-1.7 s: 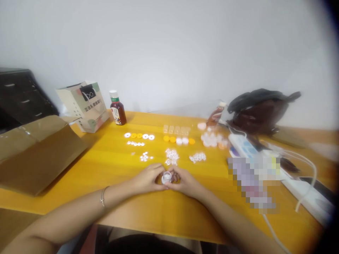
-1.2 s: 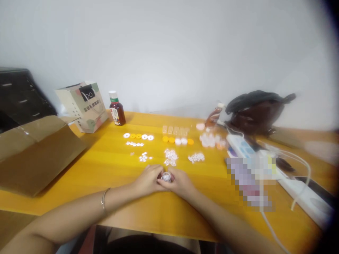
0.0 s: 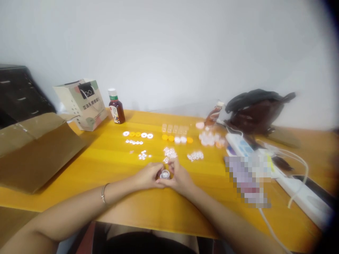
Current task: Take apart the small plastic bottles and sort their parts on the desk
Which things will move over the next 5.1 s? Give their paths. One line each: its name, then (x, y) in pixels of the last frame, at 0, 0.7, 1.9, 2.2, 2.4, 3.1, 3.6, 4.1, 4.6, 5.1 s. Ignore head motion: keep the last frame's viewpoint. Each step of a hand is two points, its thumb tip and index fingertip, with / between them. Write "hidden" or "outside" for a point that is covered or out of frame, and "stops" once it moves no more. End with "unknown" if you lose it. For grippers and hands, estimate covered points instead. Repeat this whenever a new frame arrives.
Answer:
right hand: (159, 181)/(167, 165) (160, 180)/(163, 166) (161, 179)/(166, 168) (166, 181)/(162, 174) (164, 184)/(162, 170) (160, 179)/(166, 172) (160, 182)/(163, 171) (161, 184)/(163, 173) (166, 183)/(162, 179) (165, 183)/(162, 175)

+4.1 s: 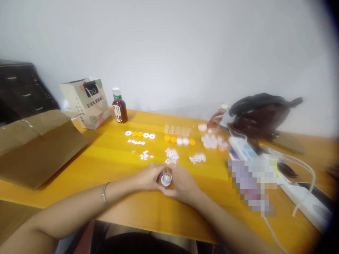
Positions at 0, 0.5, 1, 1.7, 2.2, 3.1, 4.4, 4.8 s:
clear plastic bottle body: (167, 178) (166, 180) (167, 178) (167, 178) (167, 172) (159, 127) (162, 128) (162, 128)
left hand: (165, 187)/(163, 178) (166, 187)/(163, 178) (166, 188)/(167, 177) (166, 188)/(169, 176) (166, 190)/(171, 172) (159, 128)/(159, 124) (166, 180)/(168, 178) (167, 172)/(167, 171)
right hand: (163, 185)/(165, 174) (167, 185)/(163, 180) (166, 185)/(163, 176) (164, 184)/(163, 173) (166, 187)/(168, 178) (166, 187)/(168, 180) (162, 185)/(166, 182) (162, 185)/(165, 183)

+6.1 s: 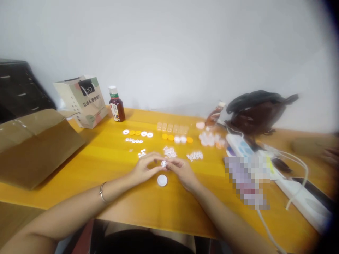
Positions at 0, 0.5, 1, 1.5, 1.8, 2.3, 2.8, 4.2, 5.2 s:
small white plastic insert: (164, 164) (163, 166) (163, 165) (164, 167) (165, 168) (163, 166) (158, 155) (162, 163) (163, 166)
left hand: (163, 167)/(165, 161) (161, 168)/(165, 163) (161, 167)/(164, 165) (162, 168)/(164, 167) (162, 169)/(163, 168) (161, 167)/(162, 166) (158, 158)/(158, 154) (163, 164)/(164, 158) (163, 164)/(161, 168)
right hand: (165, 163)/(163, 166) (166, 162)/(163, 165) (165, 164)/(162, 163) (164, 167)/(160, 166) (166, 167)/(161, 168) (164, 163)/(165, 164) (167, 153)/(167, 153) (164, 166)/(162, 159) (162, 170)/(165, 166)

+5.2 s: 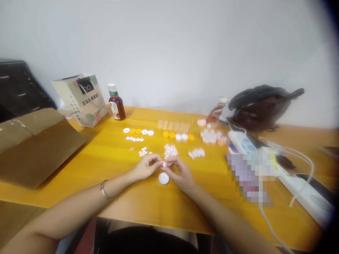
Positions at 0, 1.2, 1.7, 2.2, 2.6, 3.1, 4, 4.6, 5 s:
small white plastic insert: (164, 164) (163, 163) (157, 155) (159, 156) (160, 154) (162, 156) (197, 151) (197, 151) hidden
left hand: (164, 162)/(163, 166) (165, 160)/(162, 165) (157, 151)/(156, 156) (160, 153)/(158, 158) (160, 154)/(158, 158) (160, 154)/(161, 156) (162, 165)/(167, 155) (162, 190)/(166, 176) (163, 186)/(164, 176)
right hand: (163, 168)/(166, 164) (167, 163)/(167, 165) (169, 150)/(170, 152) (166, 148)/(167, 149) (167, 148)/(167, 148) (162, 159)/(159, 154) (199, 149)/(198, 152) (198, 149)/(198, 150) (169, 183)/(170, 171)

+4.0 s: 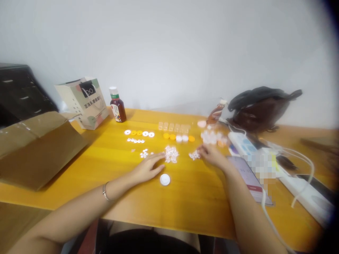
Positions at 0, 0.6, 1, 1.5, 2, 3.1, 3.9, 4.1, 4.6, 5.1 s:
white round bottle cap: (165, 180) (165, 179) (166, 180) (166, 177) (195, 138) (192, 138) stops
left hand: (163, 166)/(168, 156) (164, 191)/(167, 177) (164, 188)/(166, 177) (164, 185)/(166, 177) (164, 185)/(166, 176) (165, 186)/(167, 176) (164, 183)/(167, 177) (165, 181)/(166, 178) (163, 179)/(161, 178) (159, 165)/(158, 166)
right hand: (199, 151)/(199, 153) (199, 150)/(198, 151) (170, 184)/(172, 172) (170, 182)/(170, 177) (192, 141)/(194, 140) (191, 138)/(194, 136) (165, 185)/(168, 174) (166, 184)/(170, 175) (163, 185)/(167, 178) (164, 185)/(166, 177)

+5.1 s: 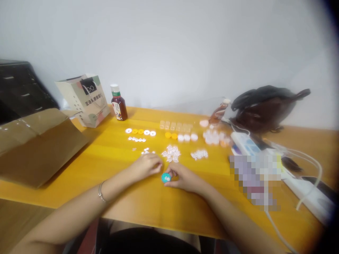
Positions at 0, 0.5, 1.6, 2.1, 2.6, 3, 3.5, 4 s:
left hand: (160, 164)/(160, 166) (149, 150)/(149, 152) (167, 180)/(168, 177) (170, 178)/(169, 177) (170, 178)/(170, 177) (150, 151)/(149, 151) (150, 151)/(150, 151) (166, 177)/(169, 177)

